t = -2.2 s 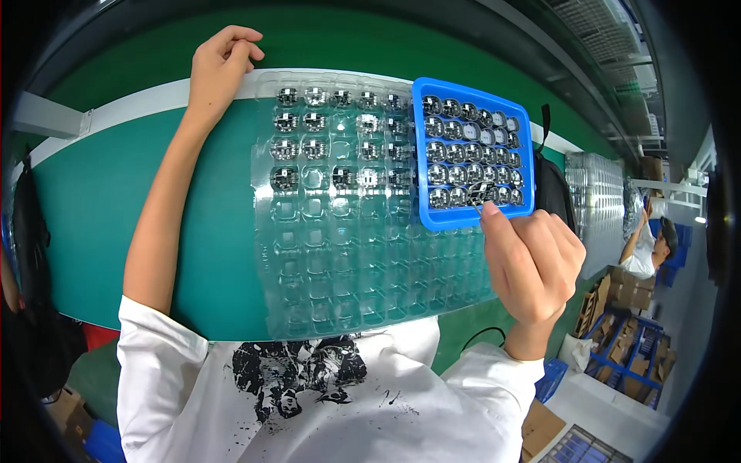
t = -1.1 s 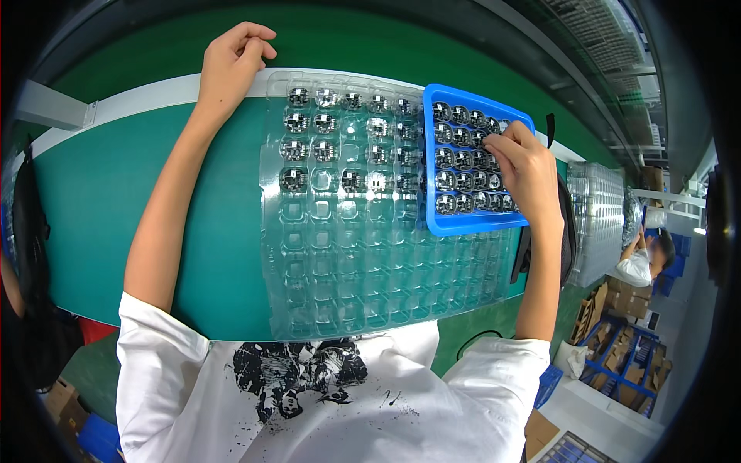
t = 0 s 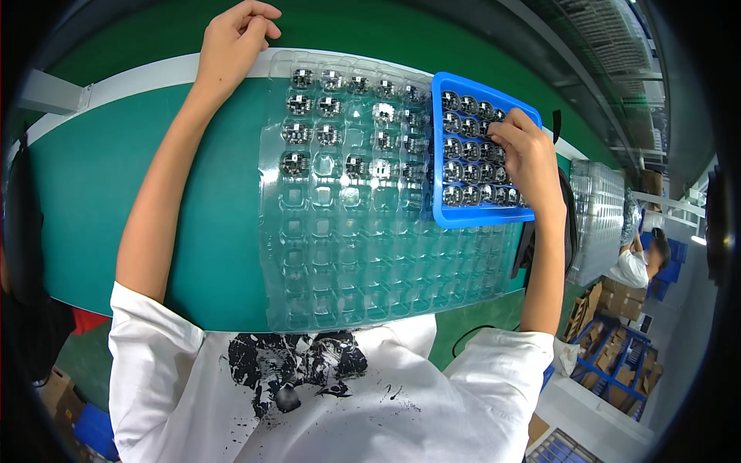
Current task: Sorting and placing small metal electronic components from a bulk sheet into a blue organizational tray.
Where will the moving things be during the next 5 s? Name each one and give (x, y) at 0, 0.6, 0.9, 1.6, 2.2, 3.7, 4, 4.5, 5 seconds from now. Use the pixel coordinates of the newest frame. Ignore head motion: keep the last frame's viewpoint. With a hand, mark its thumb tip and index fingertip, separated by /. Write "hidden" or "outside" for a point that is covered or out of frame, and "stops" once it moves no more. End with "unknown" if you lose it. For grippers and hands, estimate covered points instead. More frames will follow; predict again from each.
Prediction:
small round metal component: (357, 166) (357, 166) (355, 168) (516, 120) stops
small round metal component: (328, 135) (328, 135) (328, 135) (328, 135) (328, 135) (560, 120) (524, 125) stops
right hand: (503, 140)/(495, 130) (494, 146)/(491, 131) (365, 191)/(372, 183) (528, 129)/(527, 123) (524, 129)/(520, 123) (562, 131)/(561, 124) (535, 133)/(534, 125) (536, 136)/(530, 128) (533, 135)/(529, 129)

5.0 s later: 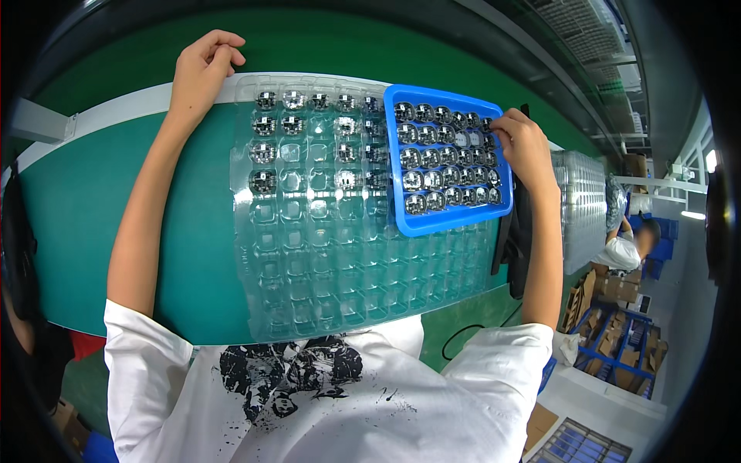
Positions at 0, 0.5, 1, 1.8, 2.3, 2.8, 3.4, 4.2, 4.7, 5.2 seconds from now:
small round metal component: (263, 182) (263, 182) (263, 182) (420, 138) (467, 141) stops
right hand: (500, 131)/(495, 126) (499, 131)/(492, 125) (504, 132)/(504, 115) (430, 147)/(428, 137) (479, 146)/(478, 142) unknown

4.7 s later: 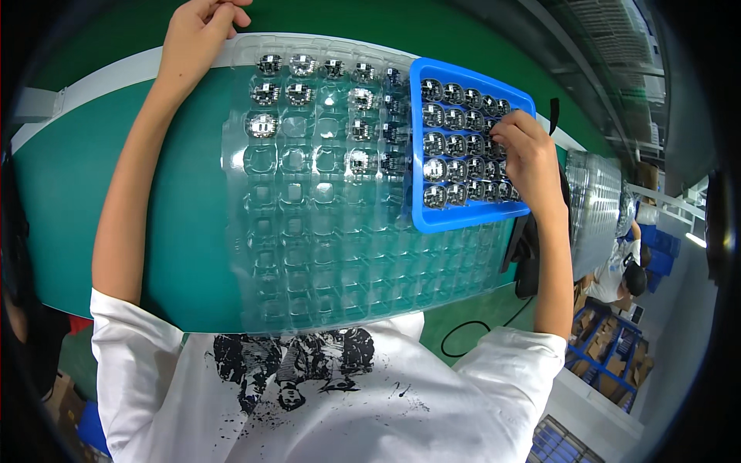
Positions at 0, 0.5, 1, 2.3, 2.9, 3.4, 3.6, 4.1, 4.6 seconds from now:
blue plastic tray: (474, 146) (474, 146) (474, 146) (474, 146) (474, 146) (474, 146) (474, 146) (474, 146) (471, 121)
small round metal component: (360, 163) (360, 163) (362, 159) (504, 131) (506, 130) (506, 130) (506, 130) (506, 130) hidden
left hand: (222, 13)/(239, 7) (226, 14)/(244, 7) (239, 12)/(257, 8) (218, 17)/(236, 11) (227, 15)/(244, 10) (227, 16)/(243, 12) (222, 20)/(238, 17) (211, 19)/(226, 16) (214, 26)/(230, 23)
right hand: (507, 141)/(499, 131) (506, 140)/(502, 127) (379, 185)/(379, 179) (511, 140)/(510, 132) (550, 130)/(561, 144) (542, 153)/(544, 142) (525, 126)/(526, 114) (536, 140)/(542, 130) (515, 125)/(508, 123)

